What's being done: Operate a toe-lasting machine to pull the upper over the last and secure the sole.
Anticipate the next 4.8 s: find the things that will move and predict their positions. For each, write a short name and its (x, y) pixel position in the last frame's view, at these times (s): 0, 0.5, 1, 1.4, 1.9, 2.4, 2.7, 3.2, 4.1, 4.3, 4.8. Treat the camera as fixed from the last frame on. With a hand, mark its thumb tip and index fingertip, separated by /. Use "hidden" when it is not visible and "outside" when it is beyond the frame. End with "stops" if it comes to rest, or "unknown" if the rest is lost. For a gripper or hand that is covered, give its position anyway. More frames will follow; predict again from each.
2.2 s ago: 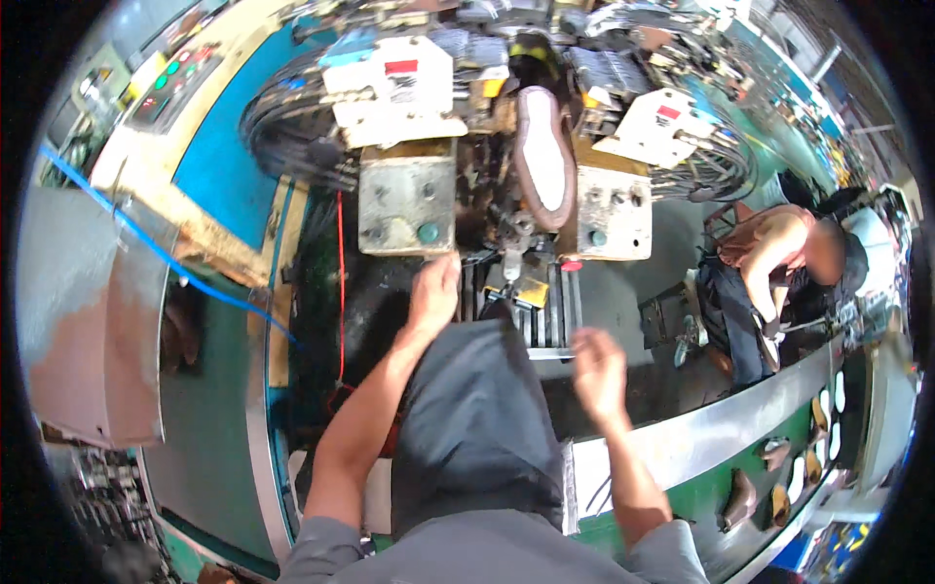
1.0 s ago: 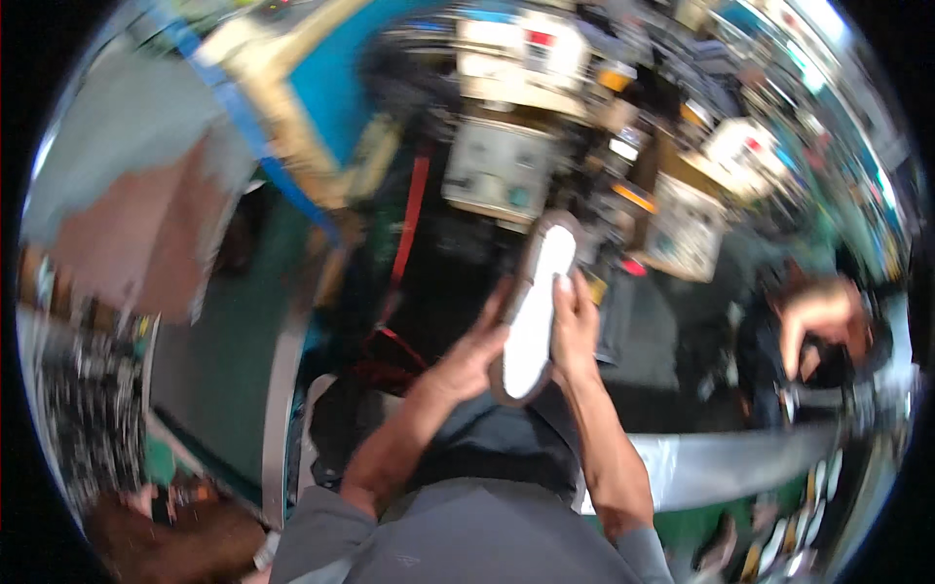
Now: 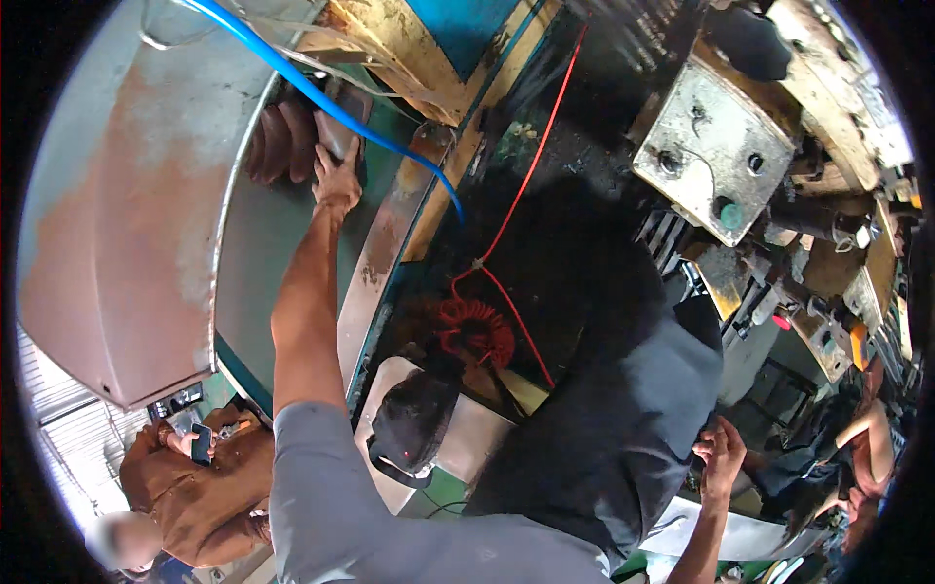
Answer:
brown shoe on last with white insole: (342, 120) (334, 124) hidden hidden hidden (329, 138) stops
brown shoe on last with white insole: hidden hidden (605, 572) (616, 559) (696, 513) (625, 421) (619, 412) (627, 408) hidden (909, 286) (909, 285)
left hand: (347, 189)/(356, 139) (342, 185)/(350, 165) (585, 341)/(598, 331) (635, 341)/(640, 332) (746, 509)/(779, 491) (621, 354)/(623, 331) (609, 336)/(612, 319) (609, 331)/(612, 323) (656, 373)/(667, 348) stops
right hand: (721, 429)/(717, 417) (720, 478)/(716, 474) outside (594, 565)/(614, 578) (689, 534)/(706, 512) (595, 490)/(601, 468) (594, 488)/(592, 467) (604, 485)/(605, 457) unknown

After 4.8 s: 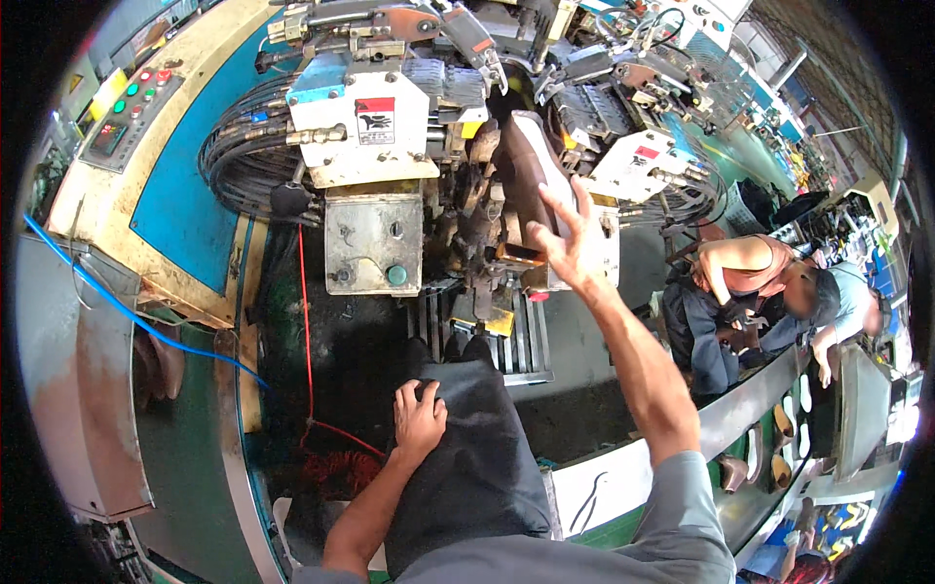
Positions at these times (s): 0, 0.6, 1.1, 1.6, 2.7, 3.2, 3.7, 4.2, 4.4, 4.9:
brown shoe on last with white insole: (536, 175) (515, 185) (510, 136) (518, 108) (518, 131) stops
left hand: (441, 404)/(435, 384) (437, 401)/(431, 382) (430, 407)/(425, 386) (433, 406)/(431, 387) (421, 384)/(418, 367) (421, 381)/(418, 365) (430, 380)/(425, 364) (446, 381)/(436, 364) (447, 414)/(433, 373) (435, 418)/(420, 379)
right hand: (533, 232)/(542, 190) (480, 260)/(499, 204) (476, 185)/(492, 135) (472, 153)/(492, 106) (450, 376)/(458, 358) (449, 376)/(455, 360) (456, 374)/(463, 358) (466, 352)/(472, 335) (459, 347)/(458, 329) (446, 369)/(458, 332)

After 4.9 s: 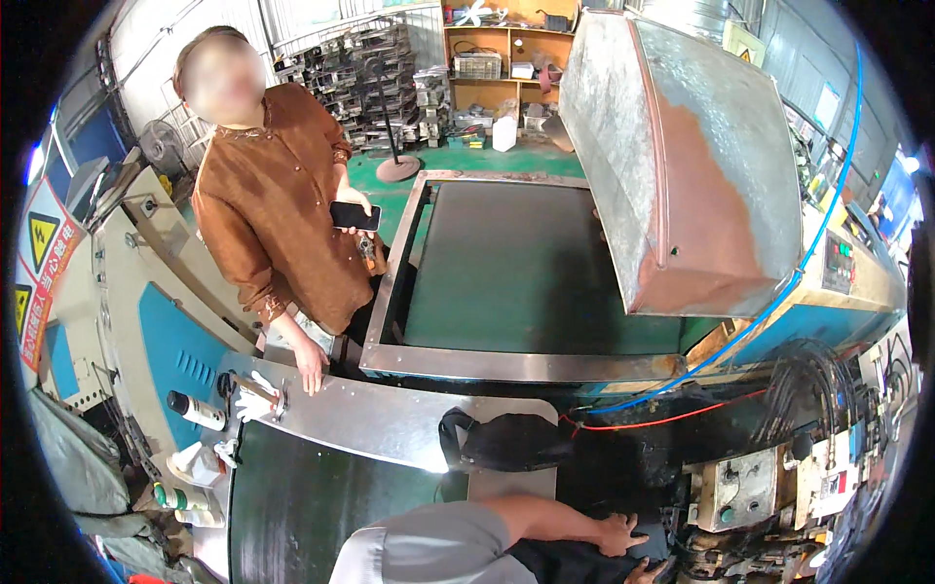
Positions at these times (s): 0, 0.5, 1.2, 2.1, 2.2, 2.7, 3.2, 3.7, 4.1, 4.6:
brown shoe on last with white insole: (817, 561) (817, 561) (817, 561) (777, 566) (769, 552) (691, 525) (659, 560) outside (623, 580) (623, 576)
left hand: (616, 553)/(648, 539) (618, 552)/(645, 540) (793, 520)/(815, 492) (770, 566)/(787, 544) (740, 559)/(771, 515) (645, 549)/(686, 494) (609, 580)/(654, 542) outside/(626, 562) outside/(626, 565) (594, 580)/(627, 555)
right hand: (648, 556)/(671, 560) (643, 566)/(663, 570) (634, 559)/(653, 567) unknown

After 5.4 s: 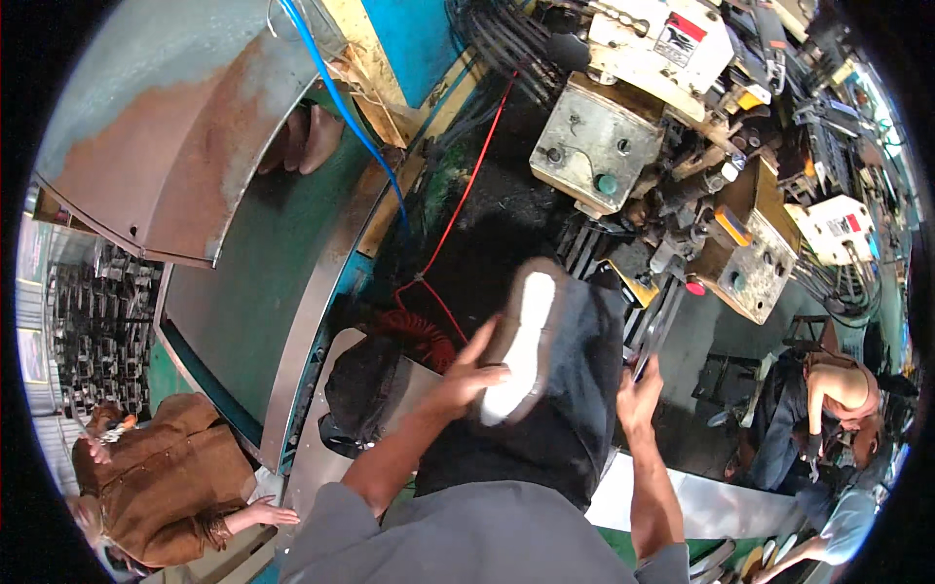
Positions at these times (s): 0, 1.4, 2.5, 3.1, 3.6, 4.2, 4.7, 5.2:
brown shoe on last with white insole: hidden hidden (579, 566) (578, 381) (529, 339) (766, 222) (755, 165) (762, 133)
metal lasting pliers: (647, 343) hidden (640, 495) stops
left hand: (510, 376)/(501, 318) (369, 220)/(368, 219) (573, 322)/(557, 324) (569, 290)/(570, 285) (502, 278)/(513, 268) (568, 317)/(572, 300) (573, 322)/(581, 304) (560, 322)/(569, 307)
right hand: (630, 371)/(636, 365) (638, 455)/(648, 460) (571, 562)/(579, 570) (561, 427)/(606, 373) (550, 425)/(524, 390) (726, 324)/(753, 270) (715, 206)/(741, 167) (729, 161)/(752, 130)

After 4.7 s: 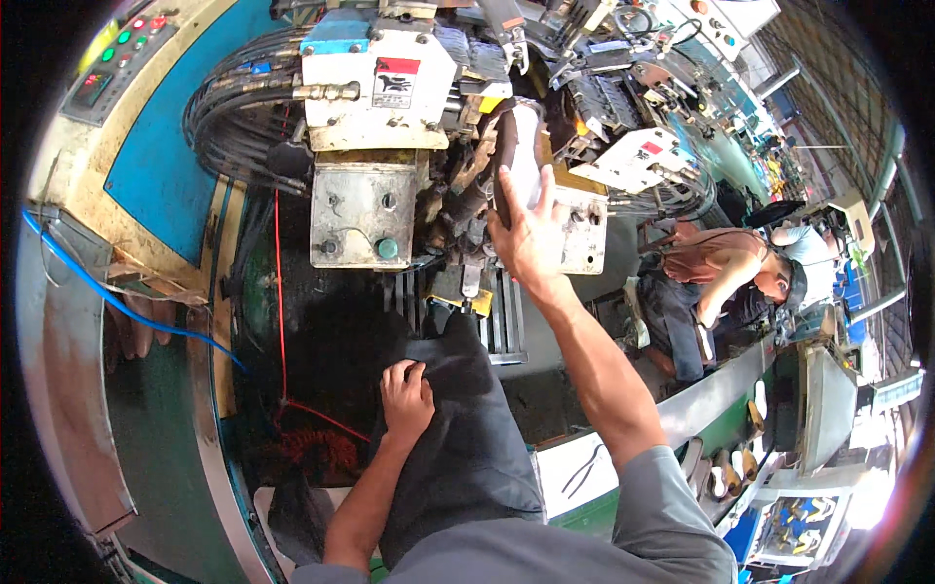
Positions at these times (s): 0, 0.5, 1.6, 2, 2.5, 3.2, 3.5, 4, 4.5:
brown shoe on last with white insole: (520, 161) (519, 122) (540, 106) stops
right hand: (496, 219)/(506, 170) (494, 166)/(508, 124) (479, 232)/(494, 200) (443, 353)/(450, 334) (444, 347)/(449, 334) (435, 352)/(443, 339) stops

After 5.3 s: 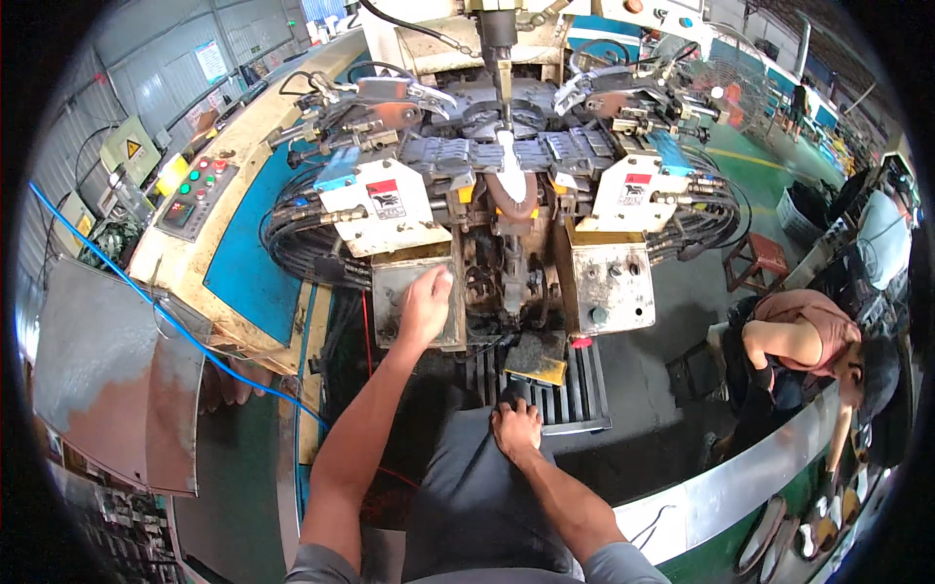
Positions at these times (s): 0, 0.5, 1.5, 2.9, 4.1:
brown shoe on last with white insole: (511, 178) (515, 227) (398, 471) (217, 488) (217, 488)
left hand: (447, 278)/(442, 271) (488, 204)/(506, 222) (394, 488)/(386, 446) (321, 455)/(318, 446) (472, 469)/(467, 439)
right hand: (495, 415)/(503, 408) (497, 417)/(506, 411) (405, 434)/(410, 412) (591, 404)/(594, 401) (615, 455)/(624, 434)

